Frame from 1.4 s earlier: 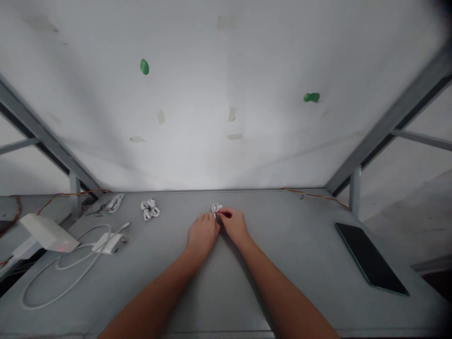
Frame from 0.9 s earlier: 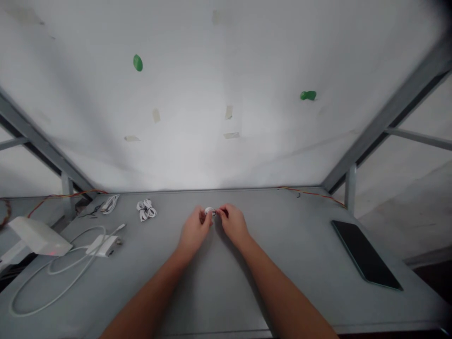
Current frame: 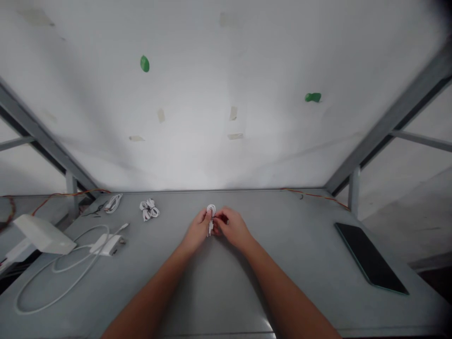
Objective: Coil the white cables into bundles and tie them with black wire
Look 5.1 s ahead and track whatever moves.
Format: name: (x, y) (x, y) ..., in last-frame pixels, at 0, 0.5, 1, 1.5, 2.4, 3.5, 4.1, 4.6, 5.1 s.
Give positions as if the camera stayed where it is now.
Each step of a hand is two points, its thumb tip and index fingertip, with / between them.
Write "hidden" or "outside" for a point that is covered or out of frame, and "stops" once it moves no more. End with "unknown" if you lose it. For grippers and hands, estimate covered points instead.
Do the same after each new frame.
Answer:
white cable: (210, 218) (202, 217) (207, 211) (217, 220) (269, 199) (276, 202) stops
white cable: (153, 208) (153, 208) (153, 208) (153, 208) (183, 205) (220, 223) (220, 218) (215, 215) (195, 212)
black wire tie: (214, 218) (224, 215) (288, 246) stops
black wire tie: hidden hidden hidden hidden (184, 205) (219, 219) (221, 216) (222, 216) (275, 242)
left hand: (214, 209)/(215, 216) (206, 212)/(206, 213) (213, 216)/(212, 214) (218, 224)/(212, 215) (182, 211)/(185, 205) (220, 222)/(223, 211) (217, 217)/(221, 231) (220, 216)/(222, 222) (200, 206)/(198, 215)
right hand: (216, 219)/(214, 222) (236, 215)/(235, 218) (287, 223)/(291, 227) (220, 216)/(218, 214) (262, 203)/(262, 200) (218, 220)/(222, 224) (225, 218)/(225, 223) (222, 221)/(221, 225) (287, 248)/(287, 254)

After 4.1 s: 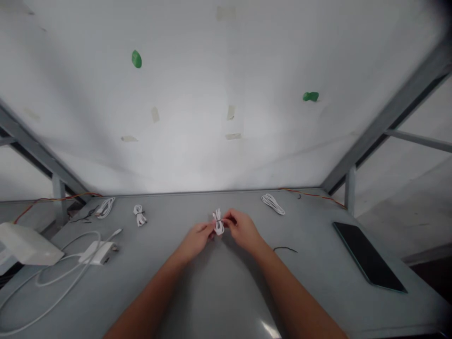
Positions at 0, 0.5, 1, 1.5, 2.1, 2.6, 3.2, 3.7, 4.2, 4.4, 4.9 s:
white cable: (218, 221) (213, 218) (192, 216) (211, 224) (259, 200) (263, 205) stops
white cable: (140, 215) (140, 215) (140, 215) (140, 215) (164, 203) (215, 213) (216, 221) (211, 218) (215, 228) (212, 224) (192, 220)
black wire tie: (220, 220) (222, 221) (275, 245) (290, 245) stops
black wire tie: (140, 214) (140, 214) (140, 214) (140, 214) (179, 213) (216, 213) (218, 220) (214, 221) (218, 224) (220, 225) (242, 243)
left hand: (216, 220)/(220, 234) (218, 219)/(221, 225) (197, 209)/(195, 218) (209, 214)/(211, 226) (171, 213)/(169, 205) (219, 220)/(209, 213) (217, 217)/(219, 223) (212, 221)/(204, 225) (225, 238)/(221, 216) (219, 226)/(216, 224) (194, 209)/(195, 219)
right hand: (223, 221)/(223, 225) (220, 224)/(220, 228) (287, 250)/(287, 256) (215, 233)/(208, 221) (249, 206)/(247, 209) (219, 215)/(217, 222) (219, 223)/(217, 235) (220, 228)/(213, 227) (219, 226)/(219, 236) (217, 228)/(218, 238) (249, 251)/(249, 259)

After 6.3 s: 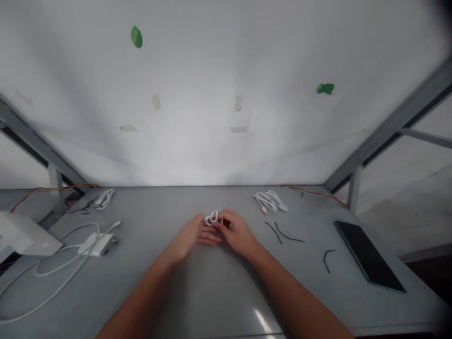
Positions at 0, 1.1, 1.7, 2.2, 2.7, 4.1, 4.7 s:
white cable: (213, 219) (217, 220) (209, 213) (203, 219) (214, 211) (217, 218) (221, 220)
left hand: (209, 213)/(217, 226) (207, 209)/(202, 208) (169, 197)/(165, 197) (137, 194)/(135, 194) (211, 218)/(212, 218) (216, 208)/(216, 214) (221, 212)/(222, 211)
right hand: (214, 222)/(212, 225) (225, 216)/(226, 211) (245, 203)/(251, 200) (287, 187)/(292, 191) (224, 221)/(224, 220) (220, 218)/(223, 210) (226, 205)/(224, 215)

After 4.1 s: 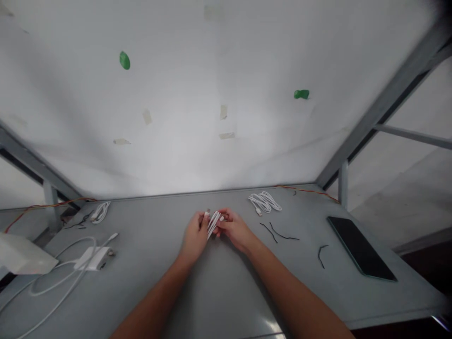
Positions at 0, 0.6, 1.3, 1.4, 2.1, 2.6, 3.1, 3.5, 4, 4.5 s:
white cable: (213, 222) (216, 224) (217, 223) (217, 221) (215, 222) (214, 227) (213, 232) (220, 222) (227, 214) (219, 228)
black wire tie: (282, 236) (282, 236) (281, 237) (273, 224) (204, 219) hidden hidden hidden (227, 216) (222, 225)
left hand: (210, 213)/(212, 219) (215, 216)/(218, 215) (215, 219)/(218, 219) (215, 218)/(217, 218) (212, 218)/(215, 223) (210, 229)/(218, 234) (213, 233)/(220, 235) (212, 234)/(221, 226) (219, 225)/(223, 216) unknown
right hand: (215, 222)/(217, 214) (220, 209)/(219, 219) (292, 238)/(292, 240) (280, 226)/(280, 230) (220, 231)/(214, 232) (219, 235)/(207, 235) (221, 228)/(212, 230) (224, 226)/(218, 231) (227, 217)/(230, 223) (224, 225)/(226, 231)

